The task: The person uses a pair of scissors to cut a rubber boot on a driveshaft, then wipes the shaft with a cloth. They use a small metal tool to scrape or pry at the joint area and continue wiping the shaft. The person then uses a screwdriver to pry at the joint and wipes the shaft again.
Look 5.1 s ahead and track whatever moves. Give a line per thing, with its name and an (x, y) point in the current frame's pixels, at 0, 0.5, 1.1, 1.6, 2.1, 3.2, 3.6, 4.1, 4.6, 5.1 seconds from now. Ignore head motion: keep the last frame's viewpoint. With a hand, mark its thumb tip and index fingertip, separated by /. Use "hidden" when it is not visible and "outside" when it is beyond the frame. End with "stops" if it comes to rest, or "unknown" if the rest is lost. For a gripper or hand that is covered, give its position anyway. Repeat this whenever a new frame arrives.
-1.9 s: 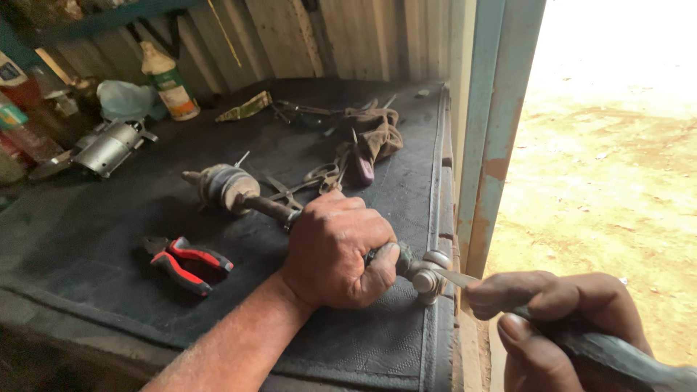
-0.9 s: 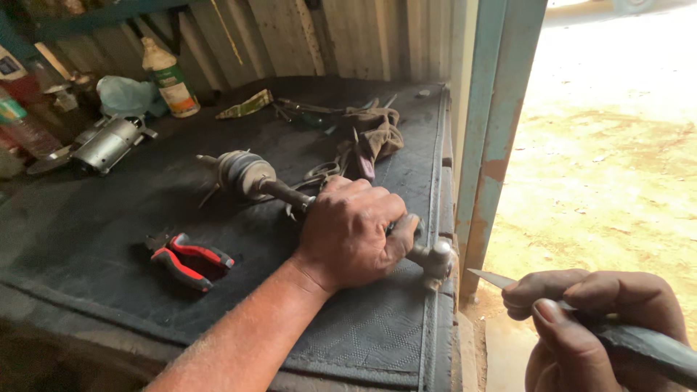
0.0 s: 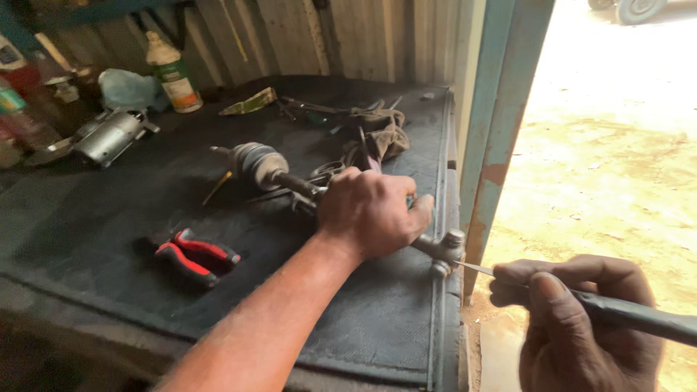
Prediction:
knife with dark gray handle: (583, 303) (578, 286) (580, 289) (564, 290) (571, 289) (577, 290) (586, 290) (569, 304) (568, 302) (568, 293)
right hand: (548, 282)/(557, 277) (569, 266)/(555, 264) (564, 270)/(557, 267) (546, 271)/(539, 266) (564, 268)/(549, 269) (558, 272)/(549, 275) (582, 267)/(575, 275) (540, 279)/(541, 279) (533, 272)/(539, 274) (549, 270)/(560, 270)

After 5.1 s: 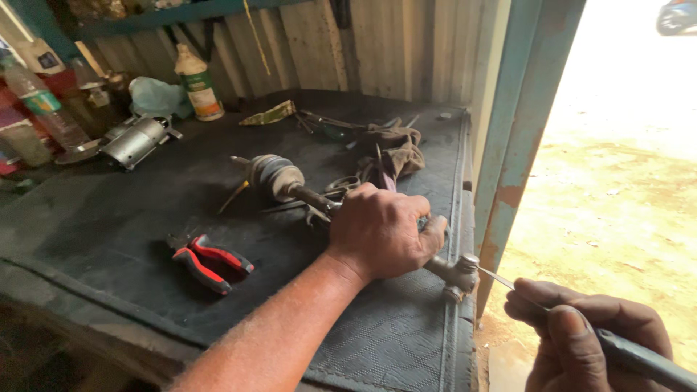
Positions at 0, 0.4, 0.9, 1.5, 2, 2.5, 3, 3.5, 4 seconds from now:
knife with dark gray handle: (588, 333) (589, 335) (596, 331) (579, 337) (564, 341) (502, 325) (630, 336) (578, 331) (588, 316)
right hand: (568, 307)/(580, 308) (576, 305)/(583, 311) (580, 302)/(590, 302) (559, 308)/(569, 321) (540, 322)/(536, 305) (464, 324)/(476, 311) (587, 318)/(588, 309) (558, 329)/(555, 309) (579, 311)/(572, 296)

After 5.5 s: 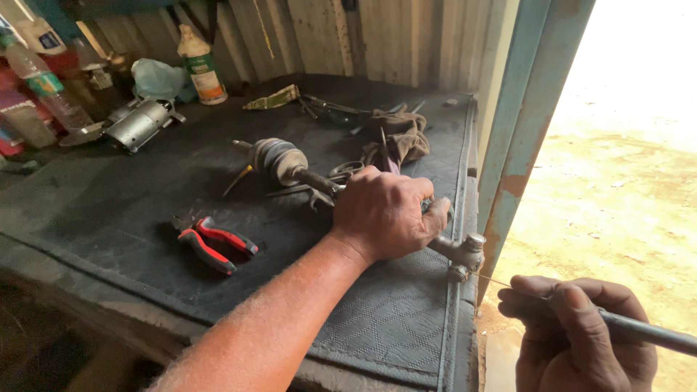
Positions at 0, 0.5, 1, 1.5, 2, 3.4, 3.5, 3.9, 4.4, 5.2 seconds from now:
driveshaft with rubber boots: (348, 198) (347, 199) (349, 198) (348, 197) (334, 198) (283, 198) (283, 198) (316, 200) stops
knife with dark gray handle: (588, 316) (583, 317) (583, 313) (586, 314) (558, 311) (312, 308) stops
dark blue-green cloth: hidden hidden hidden hidden hidden (434, 192) (535, 216) (415, 257) (426, 285) (439, 273)
left hand: (447, 201)/(419, 208) (445, 202)/(419, 208) (445, 202)/(419, 208) (444, 201)/(419, 209) (432, 210)/(427, 208) (359, 173)/(407, 130) (397, 210)/(413, 157) (420, 233)/(425, 222) (419, 236)/(421, 212) (422, 225)/(423, 205)
right hand: (574, 295)/(568, 289) (567, 297)/(562, 293) (564, 292)/(557, 292) (581, 290)/(566, 295) (537, 286)/(533, 266) (414, 202)/(426, 154) (474, 229)/(491, 170) (437, 285)/(428, 256) (446, 316)/(428, 280) (443, 303)/(423, 268)

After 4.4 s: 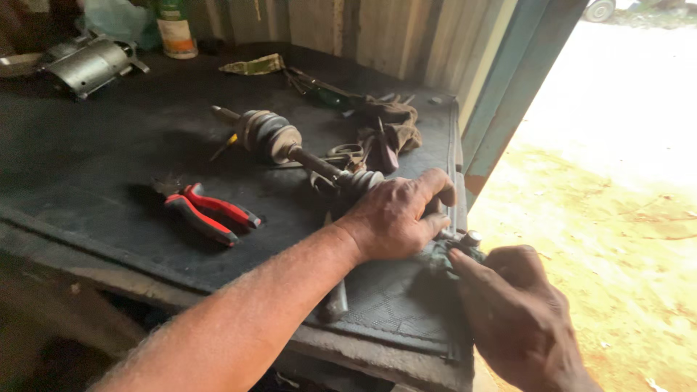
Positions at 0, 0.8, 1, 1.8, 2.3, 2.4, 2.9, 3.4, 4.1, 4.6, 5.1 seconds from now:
driveshaft with rubber boots: (344, 180) (347, 178) (347, 179) (338, 181) (334, 181) (331, 182) (324, 183) (329, 185) (322, 188) stops
dark blue-green cloth: (449, 261) (457, 252) (451, 258) (467, 256) (455, 248) (450, 252) (431, 259) (450, 262) (495, 326) (434, 312) (489, 374)
left hand: (443, 218)/(444, 197) (447, 209)/(449, 191) (445, 208)/(446, 190) (447, 202)/(450, 181) (436, 198)/(444, 178) (435, 197)/(444, 179) (425, 194)/(439, 176) (431, 192)/(437, 176) (437, 204)/(445, 193) (443, 208)/(458, 188) (462, 213)/(468, 189)
right hand: (463, 288)/(453, 257) (460, 278)/(445, 247) (447, 282)/(438, 254) (459, 254)/(462, 244) (449, 218)/(466, 233) (442, 219)/(461, 229) (422, 252)/(423, 248) (416, 240)/(435, 247) (515, 276)/(490, 270) (464, 293)/(454, 266) (522, 360)/(512, 330)

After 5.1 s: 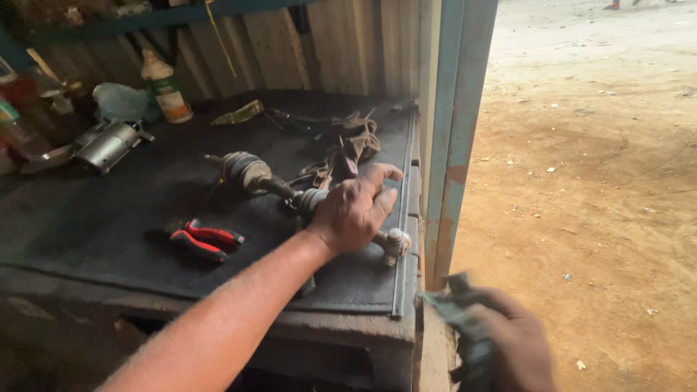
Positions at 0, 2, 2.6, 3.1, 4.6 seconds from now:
dark blue-green cloth: (466, 327) (332, 185) (177, 198) stops
small metal retaining ring: hidden hidden hidden (371, 201) (332, 155)
left hand: (390, 190)/(394, 171) (270, 186)/(286, 174) (276, 118)/(269, 106) (265, 131)/(258, 121) (310, 158)/(309, 155)
right hand: (480, 305)/(469, 282) (412, 304)/(425, 286) (380, 148)/(380, 136) (420, 188)/(424, 183) (326, 156)/(325, 149)

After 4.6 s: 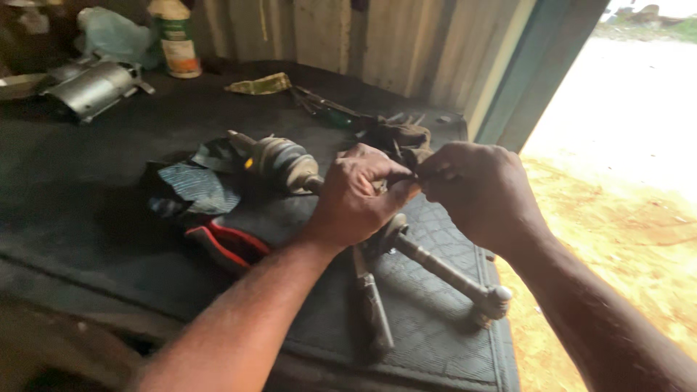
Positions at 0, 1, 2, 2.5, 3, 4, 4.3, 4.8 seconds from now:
brown rag: (401, 139) (413, 148) (417, 164) (424, 163) (419, 163) (417, 157) stops
small metal retaining ring: (415, 176) (383, 159) (384, 168) (402, 159) (410, 161) hidden hidden hidden
left hand: (416, 185)/(411, 179) (376, 151)/(374, 152) (386, 163)/(379, 164) (409, 159)/(407, 157) (410, 157)/(404, 156) (356, 164)/(365, 165) (370, 152)/(379, 148) (375, 248)/(396, 205)
right hand: (430, 184)/(427, 175) (427, 174)/(428, 142) (448, 148)/(435, 149) (422, 175)/(423, 153) (423, 169)/(428, 157) (446, 150)/(444, 151) stops

